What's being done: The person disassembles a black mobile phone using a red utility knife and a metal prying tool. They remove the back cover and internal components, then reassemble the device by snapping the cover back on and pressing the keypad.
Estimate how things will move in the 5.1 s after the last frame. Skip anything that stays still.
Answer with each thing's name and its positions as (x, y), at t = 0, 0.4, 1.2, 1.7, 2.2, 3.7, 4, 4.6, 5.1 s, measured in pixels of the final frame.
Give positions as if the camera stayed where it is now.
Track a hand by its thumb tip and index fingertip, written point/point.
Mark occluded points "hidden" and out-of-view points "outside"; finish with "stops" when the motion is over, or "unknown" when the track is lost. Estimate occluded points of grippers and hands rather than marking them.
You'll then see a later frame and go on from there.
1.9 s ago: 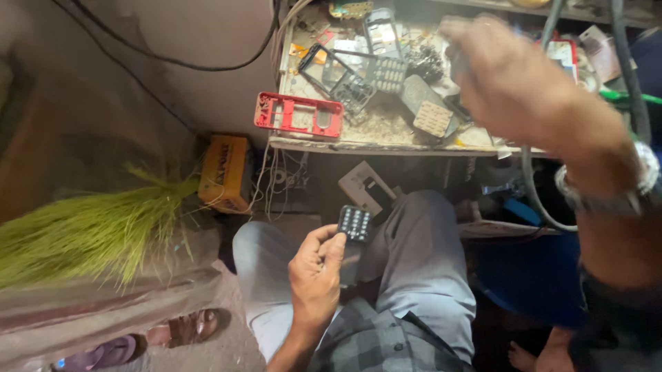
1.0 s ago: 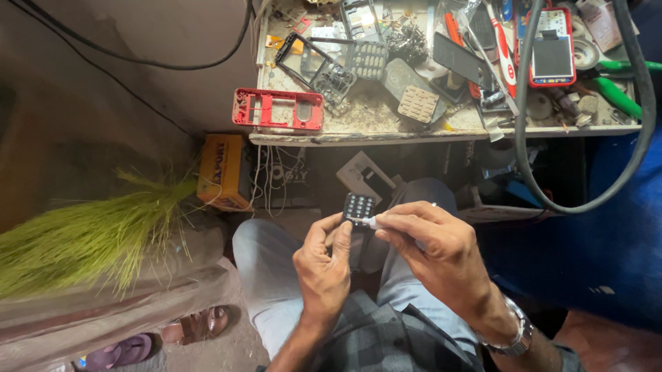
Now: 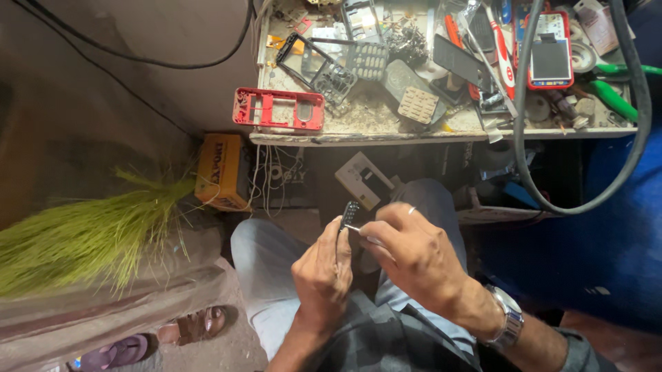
silver precision screwdriver: (371, 238) (375, 239) (383, 249) (383, 254) (377, 251) (373, 254) (373, 254) (372, 253) (379, 260)
left hand: (347, 232)/(338, 215) (347, 234)/(337, 215) (344, 238)/(342, 218) (347, 240)/(342, 222) stops
right hand: (370, 248)/(369, 232) (361, 251)/(368, 221) (371, 254)/(382, 241) (371, 261)/(384, 242) (368, 254)/(380, 244) (365, 253)/(366, 251) (363, 255)/(364, 250) (365, 252)/(360, 255) (365, 262)/(363, 244)

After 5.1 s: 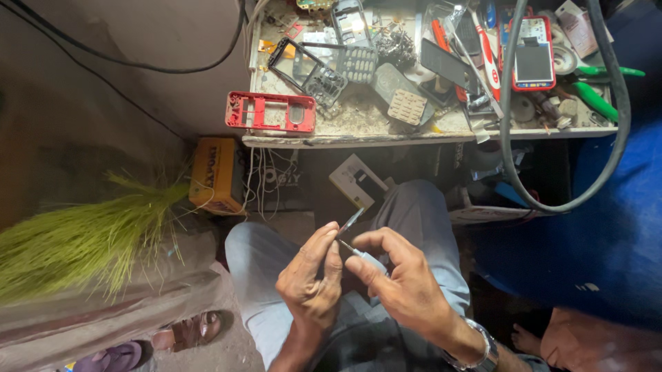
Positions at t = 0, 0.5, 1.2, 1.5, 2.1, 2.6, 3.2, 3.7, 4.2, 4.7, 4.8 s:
black phone front cover with keypad: (342, 231) (340, 232) (363, 248) (366, 253) (365, 254) (356, 264) (354, 270) (343, 242) (338, 245) (344, 247) (344, 247)
silver precision screwdriver: (370, 261) (358, 256) (388, 228) (391, 225) (391, 231) (387, 247) (385, 244) (392, 253) (397, 262) (396, 252) (396, 251)
left hand: (335, 245)/(331, 230) (330, 243)/(326, 228) (361, 269)/(350, 254) (365, 274)/(354, 263) (354, 275)/(352, 261) (352, 272)/(349, 259) (354, 269)/(352, 258) (332, 260)/(306, 218) (341, 260)/(344, 235) (350, 267)/(342, 234) (349, 267)/(342, 234)
right hand: (357, 263)/(355, 246) (356, 261)/(349, 256) (384, 242)/(369, 229) (381, 255)/(372, 230) (381, 252)/(373, 239) (369, 267)/(366, 259) (369, 257)/(367, 256) (364, 257)/(373, 247) (378, 276)/(368, 241) (372, 257)/(368, 252) (373, 254)/(369, 249)

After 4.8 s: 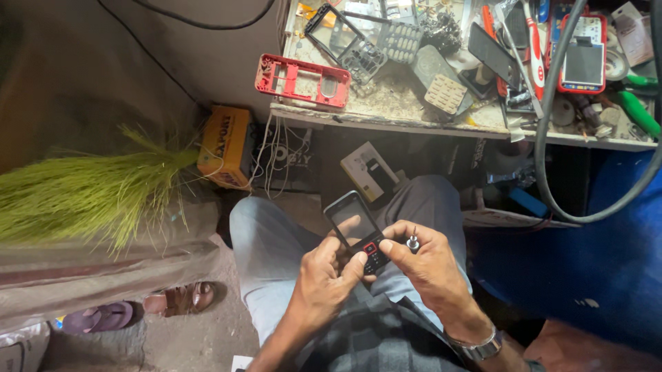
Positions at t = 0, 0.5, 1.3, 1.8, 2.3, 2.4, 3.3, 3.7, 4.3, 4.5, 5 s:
black phone front cover with keypad: (358, 234) (368, 226) (356, 219) (355, 221) (392, 180) (409, 164) (509, 257) (521, 264) (614, 258) outside (530, 237)
silver precision screwdriver: (413, 244) (415, 232) (424, 228) (525, 58) (537, 47) stops
red phone body with screen: (583, 52) (583, 52) (583, 52) (583, 52) (583, 52) (583, 52) (583, 52) (595, 36) (641, 85) (571, 200) (457, 233)
left hand: (363, 255)/(358, 221) (360, 255)/(366, 231) (341, 240)/(350, 228) (343, 242)/(346, 217) (379, 209)/(365, 174) (393, 205)/(372, 159) (632, 88)/(626, 8) (586, 68)/(590, 61) (595, 131)/(640, 107) (531, 217)/(559, 214) (453, 271)/(426, 185)
right hand: (386, 245)/(382, 239) (395, 229)/(391, 244) (392, 230)/(384, 219) (505, 73)/(531, 60) (463, 131)/(475, 111) (412, 197)/(431, 154) (528, 277)/(498, 246) (536, 284)/(509, 251) (618, 281)/(581, 225) outside/(617, 199) (555, 253)/(490, 217)

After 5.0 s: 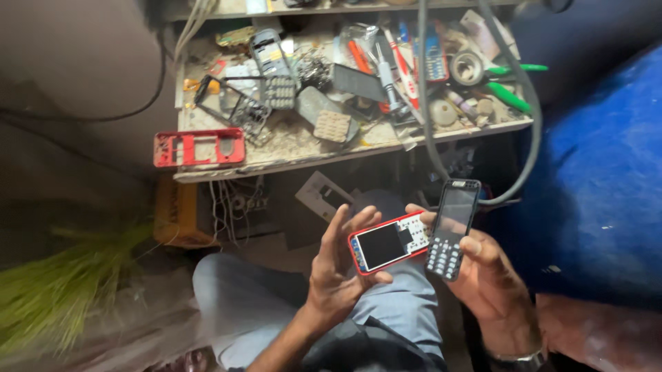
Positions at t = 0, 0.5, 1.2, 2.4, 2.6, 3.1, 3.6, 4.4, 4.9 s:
black phone front cover with keypad: (452, 229) (474, 267) (432, 266) (322, 295) (323, 296) (320, 314) (323, 332) (303, 320) (306, 326)
red phone body with screen: (391, 243) (289, 295) outside (313, 298) (314, 300) (312, 310) (317, 323) (301, 313) (304, 330)
left hand: (392, 280)/(347, 207) (257, 290)/(291, 249) outside (288, 293)/(308, 259) (286, 295)/(307, 258) (301, 302)/(318, 275) (309, 315)/(322, 303) (301, 298)/(300, 284) (297, 327)/(283, 283)
right hand: (469, 240)/(419, 219) (523, 299)/(441, 254) (451, 281)/(402, 257) (327, 328)/(328, 285) (323, 329)/(324, 287) (326, 314)/(331, 279) (329, 314)/(324, 301) (324, 327)/(324, 312) (346, 309)/(331, 312)

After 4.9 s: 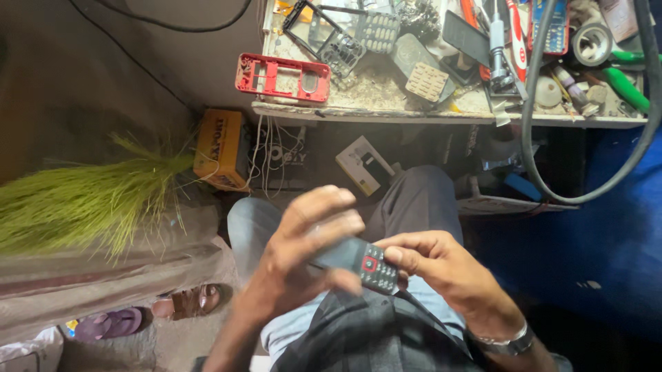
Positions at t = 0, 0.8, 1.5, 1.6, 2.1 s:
black phone front cover with keypad: (354, 260) (381, 255) (362, 228) (356, 225) (347, 223)
red phone body with screen: (354, 263) (380, 262) (361, 229) (355, 226) (350, 223)
left hand: (356, 257)/(347, 211) (366, 274)/(380, 237) (352, 247)/(327, 191) (348, 238)/(335, 194) (337, 231)/(333, 194)
right hand: (391, 255)/(371, 256) (390, 263)/(383, 241) (389, 252)/(371, 231) (386, 251)/(367, 233) (381, 266)/(366, 232)

